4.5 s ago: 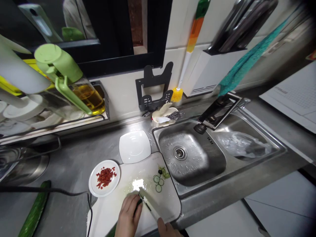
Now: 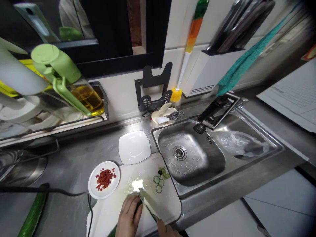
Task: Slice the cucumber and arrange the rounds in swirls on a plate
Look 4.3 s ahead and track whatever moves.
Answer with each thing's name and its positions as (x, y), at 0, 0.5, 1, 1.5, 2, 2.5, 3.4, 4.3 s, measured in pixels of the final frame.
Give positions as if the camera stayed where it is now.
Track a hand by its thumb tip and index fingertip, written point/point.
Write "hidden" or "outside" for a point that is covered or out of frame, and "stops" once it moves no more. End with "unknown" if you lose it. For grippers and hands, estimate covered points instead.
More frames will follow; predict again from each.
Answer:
kitchen knife: hidden hidden (143, 194) (145, 196) (147, 202) (151, 204) (159, 205) (163, 212)
cut cucumber: (114, 232) (114, 230) (113, 232) (94, 213) (93, 230) (94, 233) (89, 231) (89, 231)
left hand: (140, 206)/(141, 197) (140, 205)/(142, 198) (139, 207)/(141, 196) (98, 207)/(92, 194) (89, 197)/(79, 195) (95, 201)/(74, 202) (158, 188)/(157, 182) (139, 194)/(142, 190)

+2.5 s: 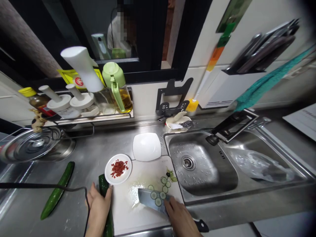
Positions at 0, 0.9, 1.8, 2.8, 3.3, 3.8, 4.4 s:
kitchen knife: (157, 201) (165, 203) (168, 211) hidden hidden (163, 208) (153, 202)
cucumber slice: (151, 188) (151, 188) (151, 188) (152, 191) (152, 191) (144, 189) (142, 188)
left hand: (109, 185)/(94, 182) (166, 188)/(165, 182) (147, 190)/(150, 187) (148, 191)/(151, 190) (148, 192)/(152, 192) (140, 188)/(142, 188) (140, 191)/(141, 184)
right hand: (176, 211)/(165, 202) (178, 209)/(175, 211) (192, 229)/(181, 224) unknown

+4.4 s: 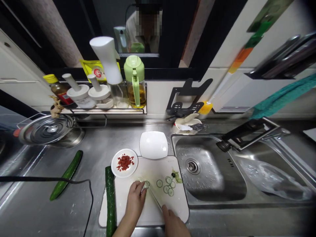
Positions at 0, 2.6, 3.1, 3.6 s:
cucumber slice: (147, 185) (130, 183) stops
cucumber slice: (159, 184) (159, 184) (161, 185) (149, 188)
left hand: (144, 188)/(146, 181) (155, 185)/(156, 182) (158, 184)/(160, 185) (146, 187)/(147, 191)

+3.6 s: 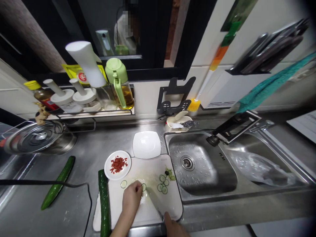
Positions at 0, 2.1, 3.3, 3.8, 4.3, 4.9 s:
cucumber slice: (143, 188) (128, 185) (123, 184) stops
cucumber slice: hidden hidden hidden (159, 187) (142, 189) (143, 189)
left hand: (140, 186)/(141, 191) (125, 184)/(126, 186) (162, 189)/(164, 188) (155, 186)/(158, 186) (138, 188)/(140, 192) (138, 187)/(140, 191)

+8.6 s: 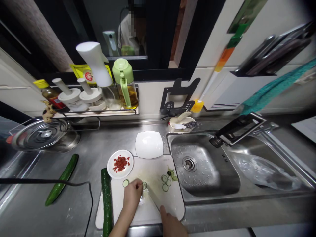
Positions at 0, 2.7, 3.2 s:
kitchen knife: (155, 199) (162, 212) (162, 212)
cucumber slice: (144, 186) (126, 184) (126, 184)
left hand: (140, 185)/(143, 186) (162, 187)/(162, 186) (163, 187)/(165, 188)
right hand: (171, 228)/(160, 207) (170, 227)/(162, 216) (170, 225)/(162, 215)

